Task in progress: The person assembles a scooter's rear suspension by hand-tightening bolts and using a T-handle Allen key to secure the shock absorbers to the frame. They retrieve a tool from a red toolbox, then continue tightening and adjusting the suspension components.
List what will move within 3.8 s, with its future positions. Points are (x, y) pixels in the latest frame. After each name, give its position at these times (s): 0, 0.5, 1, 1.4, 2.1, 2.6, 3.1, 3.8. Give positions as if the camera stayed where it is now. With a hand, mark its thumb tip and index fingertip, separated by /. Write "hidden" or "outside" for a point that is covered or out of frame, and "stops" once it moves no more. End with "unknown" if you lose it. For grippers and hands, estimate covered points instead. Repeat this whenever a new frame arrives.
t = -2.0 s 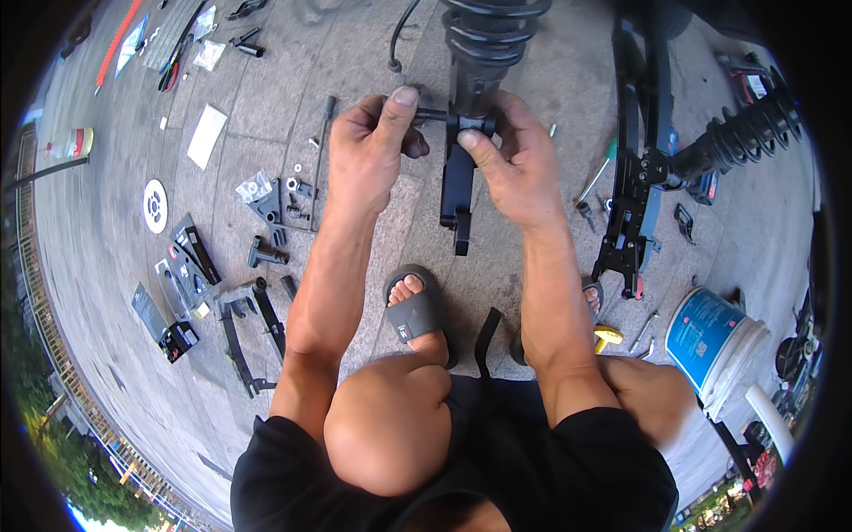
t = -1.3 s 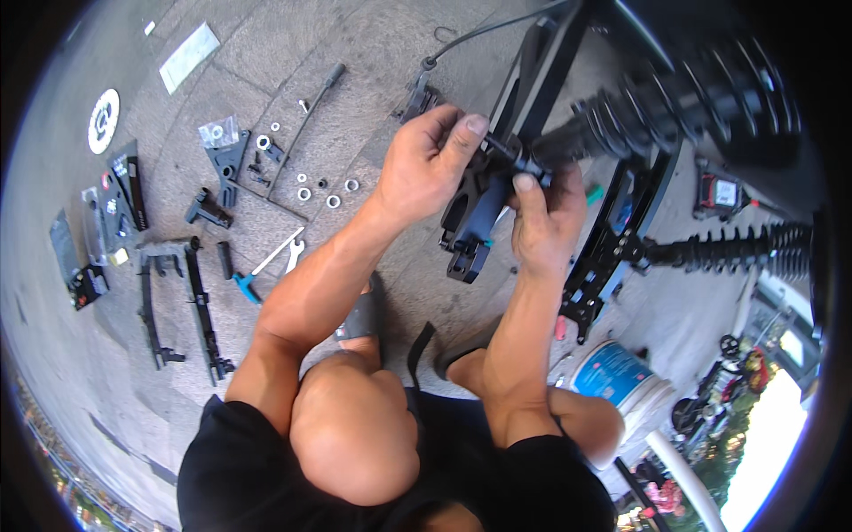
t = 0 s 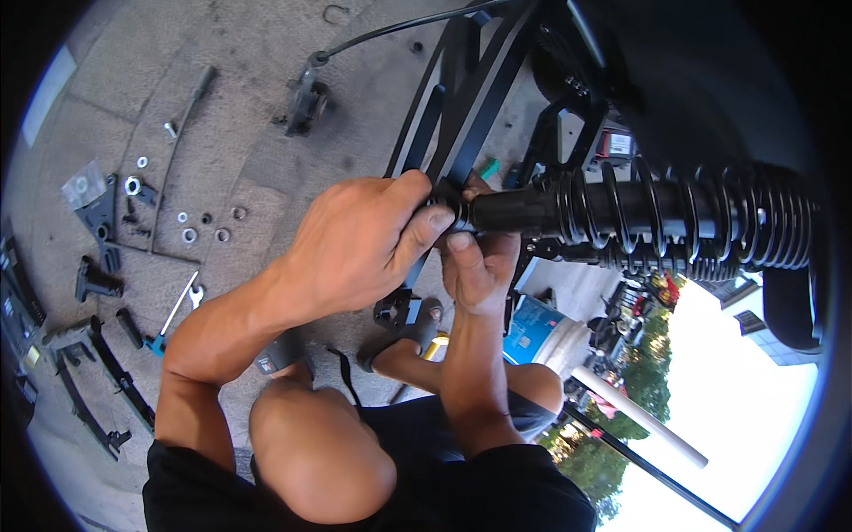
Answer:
black shock absorber bolt: (449, 213) (429, 179) (382, 162) hidden hidden hidden hidden (404, 159)
long L-shaped socket wrench: hidden hidden hidden (472, 370) (461, 357) (448, 358) (475, 353) hidden
left hand: (441, 220)/(414, 212) (424, 187)/(392, 178) (394, 141)/(364, 141) (295, 107)/(290, 141) (277, 84)/(283, 92) (257, 101)/(268, 118) (290, 130)/(278, 149) (346, 168)/(338, 172)
right hand: (454, 237)/(477, 187) (434, 205)/(448, 159) (489, 294)/(501, 240) (497, 284)/(495, 279) (447, 349)/(451, 350) (450, 341)/(453, 344) (472, 321)/(474, 318) (558, 234)/(543, 219)

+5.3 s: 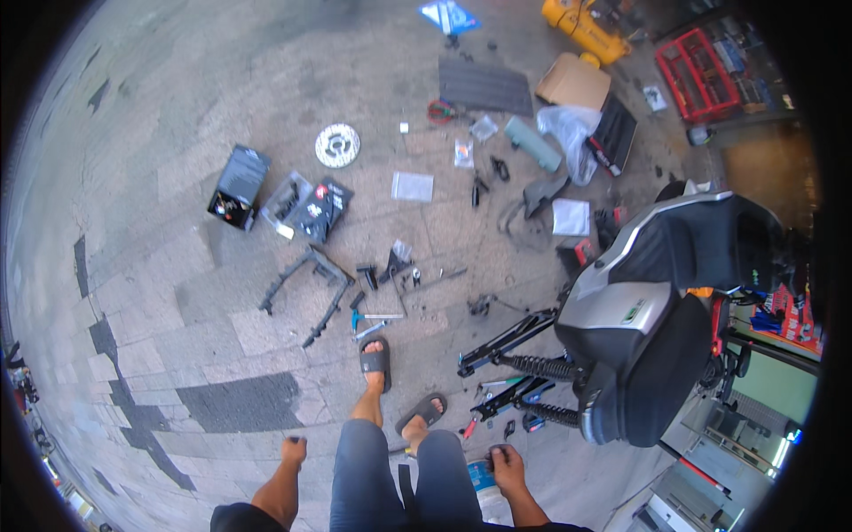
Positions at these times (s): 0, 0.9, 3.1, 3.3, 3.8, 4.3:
left hand: (303, 440)/(302, 443) (313, 124)/(311, 131) outside outside (667, 6)/(664, 6) (713, 51)/(713, 52)
right hand: (494, 450)/(491, 450) (631, 70)/(628, 74) outside outside (660, 23)/(658, 25) (692, 42)/(691, 44)

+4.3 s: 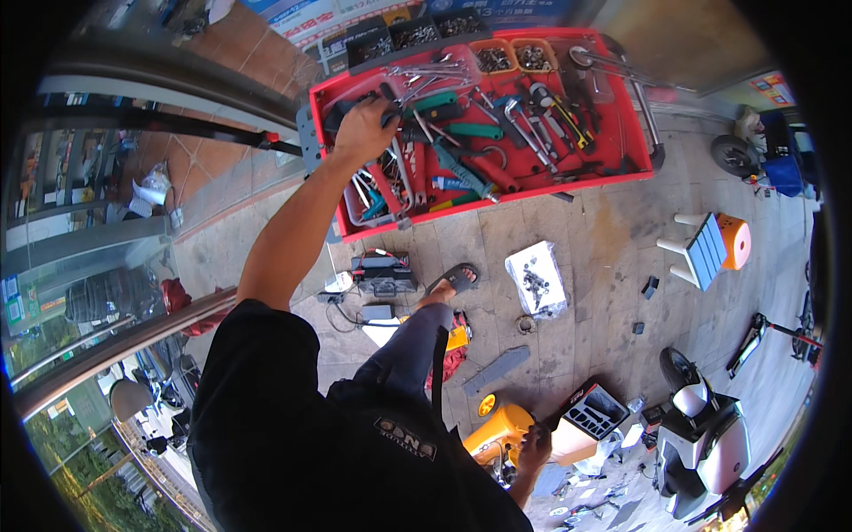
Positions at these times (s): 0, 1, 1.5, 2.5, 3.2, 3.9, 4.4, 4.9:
chrome L-shaped socket wrench: (523, 130) (523, 130) (464, 328) (385, 503) outside outside outside outside
left hand: (394, 119)/(391, 111) (433, 98)/(435, 91) (539, 162)/(545, 160) (385, 527)/(400, 525) outside (432, 508)/(430, 503) outside outside
right hand: (533, 428)/(535, 424) (526, 421)/(528, 415) (508, 432)/(511, 428) (369, 521)/(380, 527) outside outside outside outside

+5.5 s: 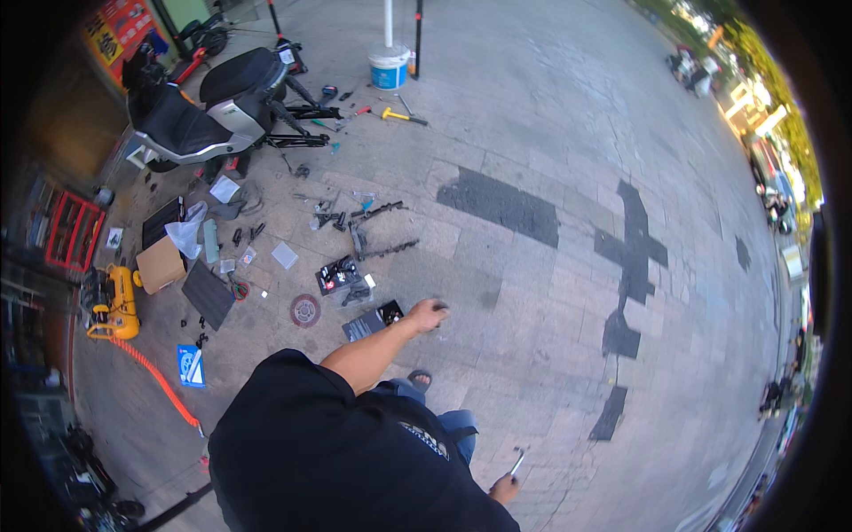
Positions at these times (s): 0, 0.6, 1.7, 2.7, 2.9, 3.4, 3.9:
chrome L-shaped socket wrench: (515, 465) (611, 287) (420, 75) (381, 110) (373, 117) (373, 124) (350, 120)
left hand: (445, 313)/(443, 312) (469, 213)/(474, 219) (366, 109)/(373, 106) (352, 85)/(354, 88) (367, 95)/(363, 97) (378, 95)/(374, 99) (367, 101)/(359, 102)
right hand: (509, 473)/(511, 476) (611, 291)/(610, 296) (429, 76)/(431, 76) (378, 93)/(374, 96) (378, 115)/(372, 116) (374, 120)/(371, 121) (362, 115)/(360, 115)

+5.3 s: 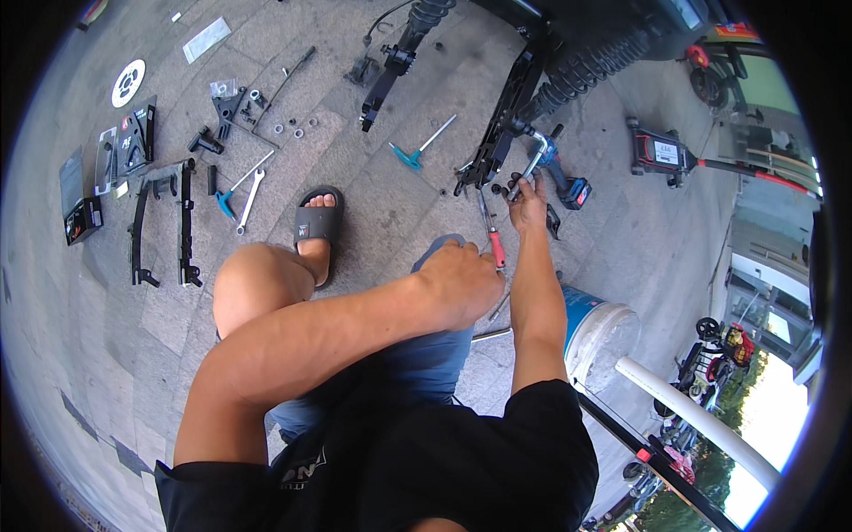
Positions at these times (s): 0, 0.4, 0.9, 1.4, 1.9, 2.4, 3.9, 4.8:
chrome L-shaped socket wrench: (532, 164) (535, 166) (545, 169) (541, 168) (568, 145) hidden (566, 154) (570, 133)
left hand: (474, 302)/(479, 283) (473, 302)/(476, 282) (472, 304)/(471, 288) (470, 298)/(476, 287) (474, 291)/(478, 281) (451, 299)/(453, 289) (475, 305)/(481, 292) (466, 308)/(465, 298)
right hand: (521, 180)/(529, 169) (525, 187)/(531, 176) (542, 185)/(542, 177) (537, 185)/(540, 177) (587, 144)/(584, 142) (545, 109)/(544, 108) (590, 167)/(590, 161) (607, 116)/(595, 124)

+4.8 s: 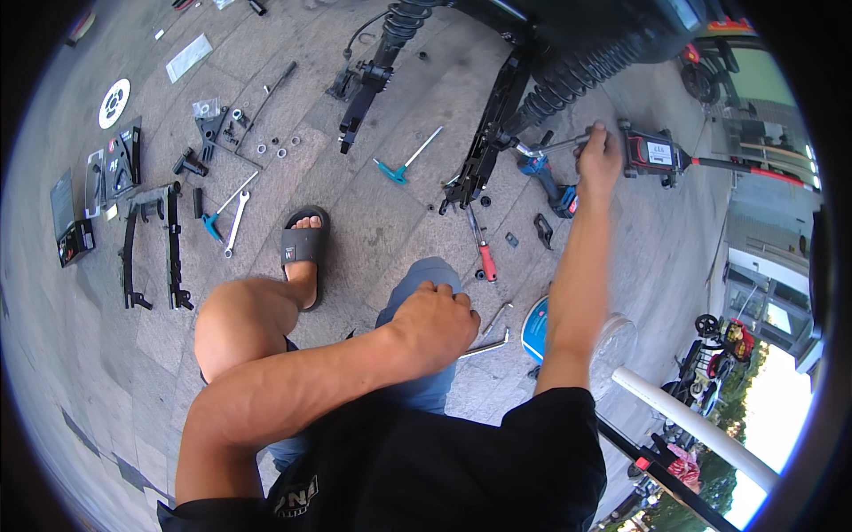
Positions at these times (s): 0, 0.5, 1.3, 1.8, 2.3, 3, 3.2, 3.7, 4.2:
chrome L-shaped socket wrench: (559, 144) (509, 172) (554, 129) (531, 187) (508, 179) (511, 182) (515, 173) (515, 220) (512, 220)
left hand: (452, 334)/(451, 323) (438, 345)/(443, 328) (413, 407)/(425, 376) (403, 445)/(411, 407) (357, 293)/(381, 270) (349, 277)/(380, 266) (325, 294)/(356, 271) (351, 316)/(375, 278) (375, 302)/(393, 277)
right hand: (598, 124)/(586, 133) (482, 204)/(486, 192) (572, 111)/(588, 103) (506, 223)/(517, 201) (485, 200)/(483, 191) (489, 187)/(490, 180) (487, 176)/(489, 169) (503, 235)/(511, 237) (461, 206)/(465, 201)

